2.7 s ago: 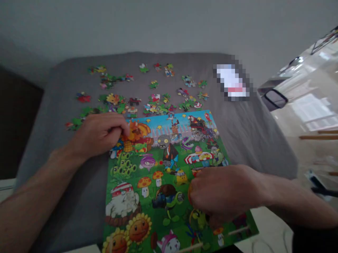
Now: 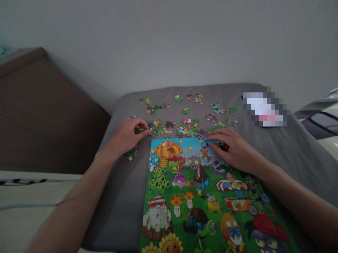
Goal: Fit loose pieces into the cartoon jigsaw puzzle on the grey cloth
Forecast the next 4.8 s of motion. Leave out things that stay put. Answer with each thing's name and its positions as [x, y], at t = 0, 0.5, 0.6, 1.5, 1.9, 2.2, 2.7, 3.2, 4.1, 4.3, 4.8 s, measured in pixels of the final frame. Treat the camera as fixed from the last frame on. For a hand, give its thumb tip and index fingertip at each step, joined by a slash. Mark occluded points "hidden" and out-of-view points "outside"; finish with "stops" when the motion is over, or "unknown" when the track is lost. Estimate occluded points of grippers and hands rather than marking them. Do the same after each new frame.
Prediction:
yellow-green jigsaw piece: [148, 131] [149, 121] [156, 122] [193, 154] [214, 144] [223, 145] [216, 198] [215, 202] [219, 198] [216, 199] [215, 199]
left hand: [152, 130]/[147, 131] [148, 123]/[149, 119] [153, 127]/[155, 121] [188, 157]/[189, 156] [190, 165]/[193, 153] [189, 173]/[193, 152] [182, 167]/[190, 151] [177, 167]/[186, 152] [200, 215]/[212, 202] [200, 226]/[215, 210] [195, 215]/[194, 215]
right hand: [211, 143]/[205, 142] [209, 148]/[205, 142] [208, 147]/[204, 141] [202, 161]/[191, 154] [212, 149]/[205, 141] [220, 149]/[224, 144] [226, 202]/[215, 201] [221, 212]/[216, 207] [231, 206]/[228, 203] [234, 204]/[210, 201] [222, 209]/[224, 210]

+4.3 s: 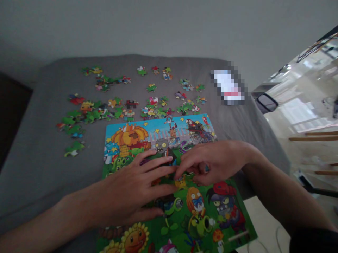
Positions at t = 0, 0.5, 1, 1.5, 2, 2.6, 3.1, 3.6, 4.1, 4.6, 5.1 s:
yellow-green jigsaw piece: [181, 181] [180, 181] [177, 182] [178, 184] [177, 185] stops
left hand: [165, 211]/[180, 191] [161, 201]/[160, 201] [157, 202]/[158, 202] [153, 195]/[156, 202] [154, 194]/[157, 200] [155, 195]/[158, 199] [154, 195]/[159, 200] [151, 200]/[160, 201] [150, 174]/[157, 179] [126, 125]/[128, 121] [128, 126]/[127, 124]
right hand: [197, 182]/[176, 184] [187, 188]/[188, 188] [183, 187]/[186, 188] [194, 195]/[179, 189] [189, 210]/[193, 192] [180, 206]/[182, 191] [176, 206]/[178, 190] [179, 183]/[183, 181] [198, 105]/[190, 100] [179, 120]/[170, 117] [171, 113]/[164, 108]

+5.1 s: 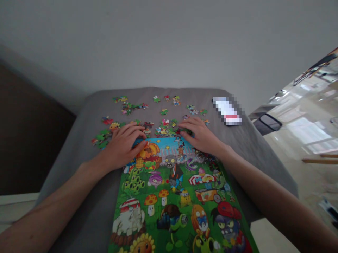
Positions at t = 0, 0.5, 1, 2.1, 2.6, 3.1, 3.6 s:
green jigsaw piece: [171, 133] [172, 131] [187, 146] [172, 200] [176, 199] stops
left hand: [147, 142]/[145, 140] [147, 142]/[145, 141] [148, 144]/[150, 137] [169, 192]/[177, 181] [173, 233]/[180, 226] unknown
right hand: [181, 132]/[176, 128] [176, 132]/[177, 131] [186, 151]/[182, 144] [183, 233]/[174, 220] [189, 220]/[186, 209] stops

